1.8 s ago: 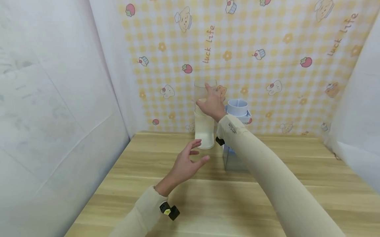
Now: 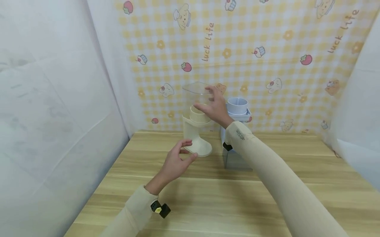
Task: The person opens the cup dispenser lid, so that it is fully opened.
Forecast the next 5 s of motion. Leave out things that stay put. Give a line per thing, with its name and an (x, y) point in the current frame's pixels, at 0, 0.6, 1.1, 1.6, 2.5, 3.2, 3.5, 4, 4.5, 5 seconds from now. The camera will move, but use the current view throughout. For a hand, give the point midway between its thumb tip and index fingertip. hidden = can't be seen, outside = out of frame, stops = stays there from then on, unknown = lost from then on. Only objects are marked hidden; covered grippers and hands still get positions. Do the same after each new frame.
cream cup dispenser base: (196, 131) (196, 140) (198, 148) (200, 156) (211, 176) (223, 189) stops
clear plastic dispenser lid: (198, 101) (198, 107) (200, 114) (203, 122) (216, 140) (230, 150) stops
left hand: (193, 148) (185, 150) (185, 151) (181, 151) (191, 164) (210, 174) stops
right hand: (197, 95) (201, 104) (204, 111) (208, 118) (225, 135) (239, 147) (237, 149) (231, 149) stops

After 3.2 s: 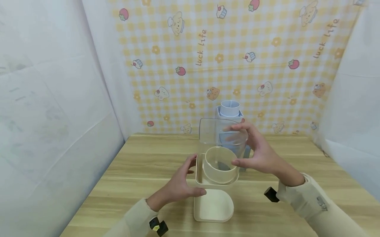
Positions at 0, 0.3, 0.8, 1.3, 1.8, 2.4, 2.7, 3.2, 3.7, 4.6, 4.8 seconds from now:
right hand: (230, 145) (227, 146) (222, 147) (223, 145) (223, 146) (223, 141) (226, 145) stops

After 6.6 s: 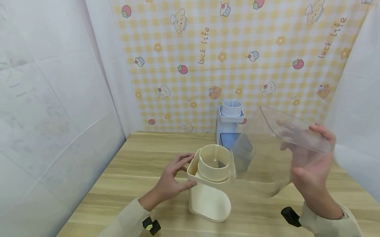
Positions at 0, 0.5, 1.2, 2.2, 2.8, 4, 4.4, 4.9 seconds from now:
cream cup dispenser base: (210, 184) (205, 181) (201, 176) (199, 170) (199, 166) (198, 154) (198, 150) (197, 145)
clear plastic dispenser lid: (276, 151) (274, 168) (242, 192) (218, 202) (216, 198) (211, 185) (211, 180) (210, 176)
left hand: (194, 171) (187, 165) (181, 158) (189, 155) (191, 154) (190, 142) (190, 139) (189, 135)
right hand: (299, 149) (298, 166) (255, 189) (225, 202) (223, 200) (218, 186) (216, 180) (214, 175)

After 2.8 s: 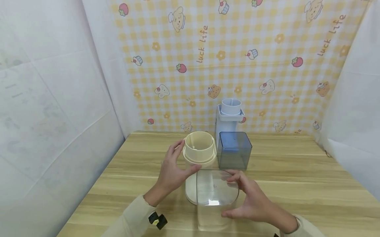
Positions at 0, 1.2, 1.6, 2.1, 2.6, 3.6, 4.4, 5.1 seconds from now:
cream cup dispenser base: (199, 166) (198, 153) (197, 149) (196, 144) (196, 139) (194, 132) (194, 127) (195, 125)
clear plastic dispenser lid: (216, 198) (211, 185) (210, 179) (209, 175) (209, 174) (207, 168) (206, 159) (205, 155)
left hand: (190, 153) (190, 141) (189, 138) (188, 134) (188, 130) (186, 121) (186, 116) (186, 114)
right hand: (223, 200) (218, 186) (215, 179) (214, 175) (215, 172) (210, 166) (209, 159) (209, 152)

